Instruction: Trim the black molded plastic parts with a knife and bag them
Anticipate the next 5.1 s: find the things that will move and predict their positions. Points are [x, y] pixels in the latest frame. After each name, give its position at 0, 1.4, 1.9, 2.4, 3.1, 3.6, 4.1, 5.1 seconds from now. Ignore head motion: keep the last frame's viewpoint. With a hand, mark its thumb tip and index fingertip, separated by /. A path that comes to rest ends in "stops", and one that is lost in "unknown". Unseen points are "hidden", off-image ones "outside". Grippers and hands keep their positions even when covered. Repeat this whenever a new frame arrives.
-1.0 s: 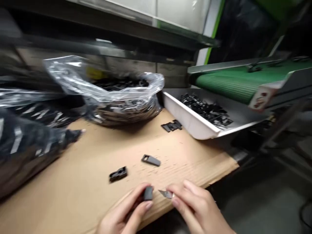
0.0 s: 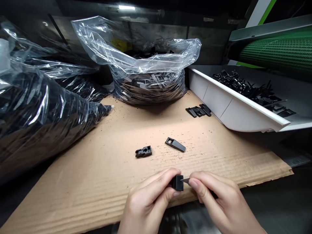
small trimming knife: [188, 181] [189, 175] [188, 185] [196, 193] [185, 178] [199, 175] [200, 170] [189, 188]
black hooked plastic clip: [177, 183] [176, 176] [177, 182] [174, 180] [173, 176] [176, 178] [174, 183] [180, 190]
left hand: [172, 189]/[182, 175] [174, 184]/[181, 174] [173, 186]/[184, 177] [176, 191]/[178, 174] [179, 184]/[177, 169] [181, 186]/[180, 171] [169, 182]/[180, 176] [166, 196]/[181, 183]
right hand: [194, 182]/[195, 197] [199, 186]/[190, 177] [191, 189]/[192, 208] [195, 197]/[189, 204] [197, 189]/[183, 177] [190, 178]/[183, 173] [193, 174]/[188, 168] [193, 191]/[200, 216]

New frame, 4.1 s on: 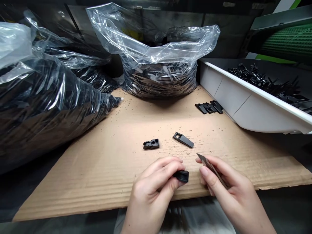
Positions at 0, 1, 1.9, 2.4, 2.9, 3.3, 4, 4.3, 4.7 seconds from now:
small trimming knife: [210, 167] [197, 183] hidden hidden [193, 174] [190, 174] [191, 180] [193, 171] [210, 172]
black hooked plastic clip: [182, 176] [188, 184] hidden hidden hidden hidden hidden hidden hidden
black hooked plastic clip: [151, 144] [151, 144] [151, 144] [156, 145] [180, 174] [182, 175] [179, 173] [180, 176] [177, 175]
left hand: [176, 175]/[189, 171] [173, 188]/[190, 177] unknown
right hand: [201, 170]/[196, 164] [201, 187]/[207, 211] unknown

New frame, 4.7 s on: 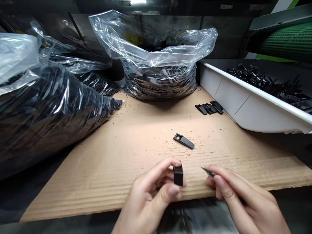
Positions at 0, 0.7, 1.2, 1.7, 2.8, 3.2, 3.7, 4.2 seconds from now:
small trimming knife: [210, 173] [196, 174] [193, 184] [200, 227] [200, 178] [199, 180] [199, 186] [215, 174]
black hooked plastic clip: [178, 175] [182, 173] [184, 180] [187, 180] [189, 183] [189, 184] [190, 188] [185, 177]
left hand: [180, 186]/[182, 170] [182, 177]/[193, 175] [180, 182]/[191, 177] [180, 181]/[192, 178] [173, 185]/[187, 176] [174, 187]/[187, 178] [180, 189]/[191, 180] [190, 187]/[190, 177]
right hand: [218, 184]/[207, 173] [207, 186]/[196, 174] [197, 189]/[196, 206] [202, 221]/outside [203, 185]/[215, 207] [199, 183]/[213, 208] [197, 187]/[205, 209] [205, 176]/[198, 168]

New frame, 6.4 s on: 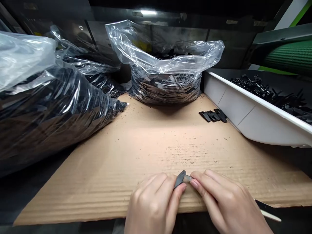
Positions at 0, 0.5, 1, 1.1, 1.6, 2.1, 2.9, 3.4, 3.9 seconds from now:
small trimming knife: [188, 179] [189, 179] [209, 176] [207, 177] [206, 180] [197, 181] [192, 167] [192, 184] [202, 185]
flat black lever with square hole: [180, 179] [181, 179] [180, 180] [179, 181] [184, 183] [174, 173] [179, 179] [177, 178] [180, 192]
left hand: [178, 186]/[180, 186] [179, 190]/[183, 187] [172, 183]/[182, 188] [170, 177]/[174, 197] [178, 182]/[184, 178] [178, 176]/[185, 175] [179, 180]/[187, 188] [178, 179]/[186, 190] [182, 187]/[183, 209]
right hand: [197, 184]/[190, 185] [197, 182]/[194, 191] [207, 185]/[196, 169] [210, 188]/[198, 172] [195, 188]/[191, 195] [205, 195]/[192, 173] [201, 176]/[190, 169] [201, 193]/[190, 181] [191, 201]/[179, 185]

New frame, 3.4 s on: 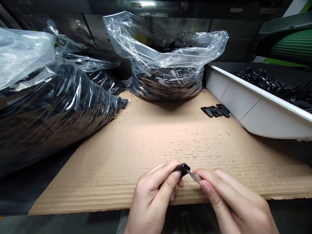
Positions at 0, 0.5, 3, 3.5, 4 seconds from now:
small trimming knife: [195, 177] [206, 177] [197, 162] [236, 121] [229, 158]
flat black lever with square hole: [180, 171] [184, 184] outside hidden hidden
flat black lever with square hole: [207, 112] [207, 112] [207, 112] [202, 107] [199, 150]
left hand: [181, 173]/[189, 182] [186, 180]/[187, 200] outside [167, 172]/[171, 153] [192, 182]/[183, 161]
right hand: [204, 186]/[194, 175] [194, 193]/[183, 178] [201, 163]/[193, 170] [201, 110]/[202, 107] [195, 146]/[197, 149]

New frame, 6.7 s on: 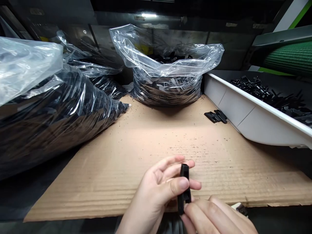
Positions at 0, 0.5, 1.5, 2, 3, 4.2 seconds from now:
small trimming knife: [201, 182] [194, 181] [200, 171] [205, 172] [214, 173] outside
flat black lever with square hole: [184, 189] [187, 173] [190, 185] [179, 187] hidden hidden
left hand: [189, 175]/[188, 159] [182, 180]/[193, 175] [184, 183]/[196, 191] [179, 177]/[183, 201] [214, 56]/[189, 83] unknown

